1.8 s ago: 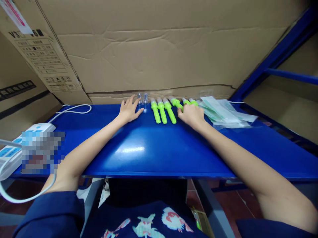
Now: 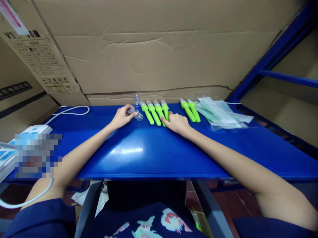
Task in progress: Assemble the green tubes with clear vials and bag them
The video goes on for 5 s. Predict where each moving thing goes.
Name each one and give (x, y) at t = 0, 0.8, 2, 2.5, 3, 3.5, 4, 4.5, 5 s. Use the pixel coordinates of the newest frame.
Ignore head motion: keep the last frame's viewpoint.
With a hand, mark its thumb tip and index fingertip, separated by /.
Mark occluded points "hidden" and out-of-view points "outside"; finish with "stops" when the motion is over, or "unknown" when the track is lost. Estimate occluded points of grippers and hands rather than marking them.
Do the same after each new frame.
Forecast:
green tube: (188, 110) (186, 110) (150, 114) (149, 116) (151, 115) (153, 114) stops
clear plastic vial cap: (137, 115) (132, 118) (130, 110) (135, 116) (135, 115) (136, 114) (136, 115) (135, 114) (136, 113)
left hand: (138, 112)/(135, 110) (130, 121)/(133, 115) (131, 114)/(133, 107) (136, 118)/(138, 112) (135, 118)/(137, 110) stops
right hand: (161, 117)/(169, 117) (182, 113)/(188, 112) (164, 118)/(159, 112) (162, 117)/(158, 113) (163, 117)/(159, 109) (165, 114)/(163, 111) (166, 114)/(164, 110) (167, 113)/(163, 110) (165, 113)/(165, 104)

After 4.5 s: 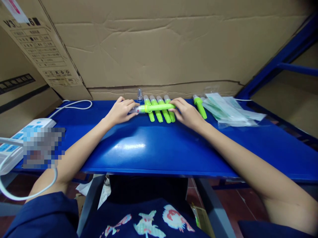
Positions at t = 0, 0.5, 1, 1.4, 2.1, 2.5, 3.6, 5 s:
green tube: (157, 108) (157, 106) (157, 106) (157, 106) (157, 105) (157, 106) (156, 107) (186, 92)
clear plastic vial cap: (138, 110) (139, 108) (139, 108) (138, 108) (138, 108) (139, 106) (139, 105) (168, 90)
left hand: (137, 113)/(139, 106) (138, 111)/(139, 104) (138, 111)/(139, 104) (138, 111)/(139, 103) (138, 111)/(139, 104) (138, 110)/(139, 102) (138, 108)/(140, 101) (130, 105)/(131, 97)
right hand: (171, 109)/(167, 105) (169, 108)/(169, 99) (169, 105)/(170, 102) (170, 106)/(172, 105) (171, 108)/(170, 102) (173, 107)/(170, 104) (169, 105)/(170, 112) (191, 96)/(197, 98)

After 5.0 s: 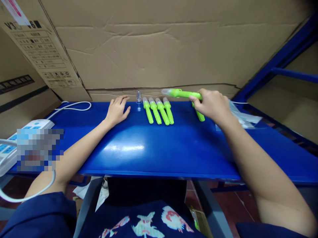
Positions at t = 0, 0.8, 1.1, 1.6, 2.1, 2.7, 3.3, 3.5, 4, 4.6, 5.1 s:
green tube with clear cap: (148, 111) (148, 111) (148, 111) (148, 111) (148, 111) (148, 111) (140, 112) (137, 114) stops
green tube with clear cap: (156, 111) (156, 111) (156, 111) (156, 111) (156, 111) (156, 111) (147, 112) stops
green tube with clear cap: (163, 112) (163, 112) (163, 112) (163, 112) (163, 112) (161, 112) (153, 112) stops
green tube with clear cap: (168, 111) (168, 111) (168, 111) (168, 111) (168, 111) (167, 110) (160, 111) stops
green tube: (184, 95) (181, 107) (176, 111) (175, 111) (176, 108) (175, 109) (167, 109) stops
green tube: (199, 112) (199, 112) (199, 112) (199, 112) (199, 112) (199, 112) (199, 112) (199, 112) (197, 106) (190, 109) (185, 111)
clear plastic vial cap: (166, 92) (171, 102) (170, 101) (170, 100) (172, 99) (174, 99) (167, 99) stops
clear plastic vial cap: (139, 97) (139, 97) (139, 97) (139, 97) (139, 97) (132, 100) (126, 104) (126, 105) (124, 107) (126, 104) (128, 107)
left hand: (129, 107)/(130, 99) (130, 111)/(131, 109) (129, 109)/(130, 108) (135, 102)/(136, 91) (135, 101)/(141, 93) (130, 105)/(134, 98) (124, 111)/(129, 103) (124, 112)/(128, 105) (125, 114)/(126, 107) (129, 110)/(130, 103) (129, 111)/(131, 100)
right hand: (189, 99)/(195, 100) (184, 112)/(188, 111) (177, 117)/(181, 116) (175, 116)/(180, 115) (168, 114)/(174, 109) (166, 117)/(165, 111) (162, 117)/(159, 110) (171, 108)/(173, 103) (189, 107)/(196, 103) (185, 114)/(191, 108) (180, 116)/(183, 110)

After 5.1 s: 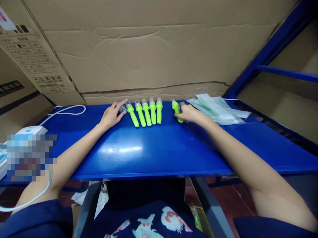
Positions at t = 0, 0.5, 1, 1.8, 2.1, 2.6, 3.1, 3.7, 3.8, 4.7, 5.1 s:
green tube: (177, 111) (175, 103) (158, 107) (150, 116) (150, 115) (153, 109) (154, 112) (147, 114) stops
clear plastic vial cap: (123, 109) (121, 108) (125, 109) (127, 111) (128, 112) (136, 109) (139, 112) (130, 114) (130, 114) (132, 115) (132, 116)
left hand: (125, 113)/(126, 102) (126, 107)/(119, 106) (125, 105)/(124, 105) (134, 115)/(129, 105) (135, 117)/(132, 108) (141, 114)/(141, 105) (146, 119)/(144, 106) (138, 111)/(135, 112) (137, 111)/(135, 112) (141, 116)/(135, 112) (139, 115)/(133, 115)
right hand: (175, 116)/(177, 109) (173, 107)/(176, 97) (162, 116)/(159, 103) (159, 123)/(153, 112) (159, 119)/(156, 108) (163, 113)/(160, 102) (162, 112)/(158, 105) (157, 119)/(158, 107) (158, 118)/(159, 109) (161, 114)/(159, 107) (160, 115)/(159, 106)

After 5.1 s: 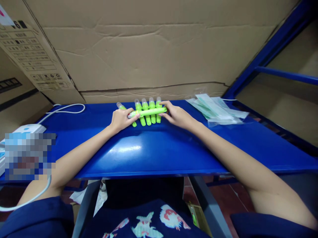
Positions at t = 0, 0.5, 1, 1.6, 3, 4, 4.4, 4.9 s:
green tube with clear cap: (128, 116) (128, 116) (128, 116) (128, 116) (128, 116) (132, 115) (134, 114) (134, 111)
green tube: (149, 112) (149, 113) (149, 115) (149, 113) (149, 119) (166, 99) (170, 103) (170, 110)
clear plastic vial cap: (158, 99) (158, 99) (158, 99) (158, 99) (158, 99) (156, 94) (163, 98) (165, 100)
left hand: (138, 114)/(133, 114) (141, 118)/(133, 113) (141, 119)/(133, 115) (140, 116)/(132, 116) (142, 120)/(133, 116) (134, 113)/(133, 112) (135, 115)/(136, 110) (136, 116)/(137, 109)
right hand: (160, 115)/(158, 105) (160, 115)/(161, 112) (162, 114)/(163, 116) (159, 116)/(159, 111) (155, 124)/(155, 117) (173, 103)/(176, 106) (175, 105)/(177, 112) (168, 113)/(172, 112)

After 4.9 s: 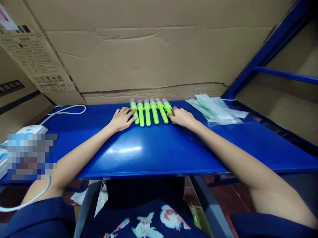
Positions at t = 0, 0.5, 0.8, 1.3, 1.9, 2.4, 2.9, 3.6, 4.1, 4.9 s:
green tube with clear cap: (135, 112) (135, 112) (134, 110) (125, 110) stops
green tube with clear cap: (141, 113) (141, 113) (141, 112) (132, 111) stops
green tube with clear cap: (148, 112) (147, 112) (147, 112) (138, 111) stops
green tube with clear cap: (155, 111) (154, 111) (155, 111) (146, 110) stops
green tube: (162, 111) (162, 110) (161, 109) (152, 110) stops
green tube: (169, 110) (168, 109) (168, 108) (158, 108) stops
clear plastic vial cap: (164, 101) (165, 100) (166, 100) (158, 100) stops
clear bag with white-green card: (213, 107) (213, 107) (213, 107) (213, 107) (213, 107) (211, 106) (200, 97) (162, 112) (155, 121) (138, 108)
left hand: (136, 117)/(137, 109) (147, 128)/(146, 110) (153, 127)/(152, 109) (143, 122)/(141, 109) (141, 123)/(141, 111) (139, 116)/(139, 112) (138, 116)/(137, 114) (135, 115)/(137, 110) (142, 122)/(143, 105) (133, 116)/(127, 106)
right hand: (168, 114)/(172, 113) (155, 121)/(156, 107) (151, 126)/(150, 112) (144, 125)/(142, 113) (157, 104)/(155, 98) (197, 104)/(206, 97) (194, 99)/(194, 97) (158, 109)/(153, 108) (154, 121)/(150, 122) (169, 235)/(141, 217)

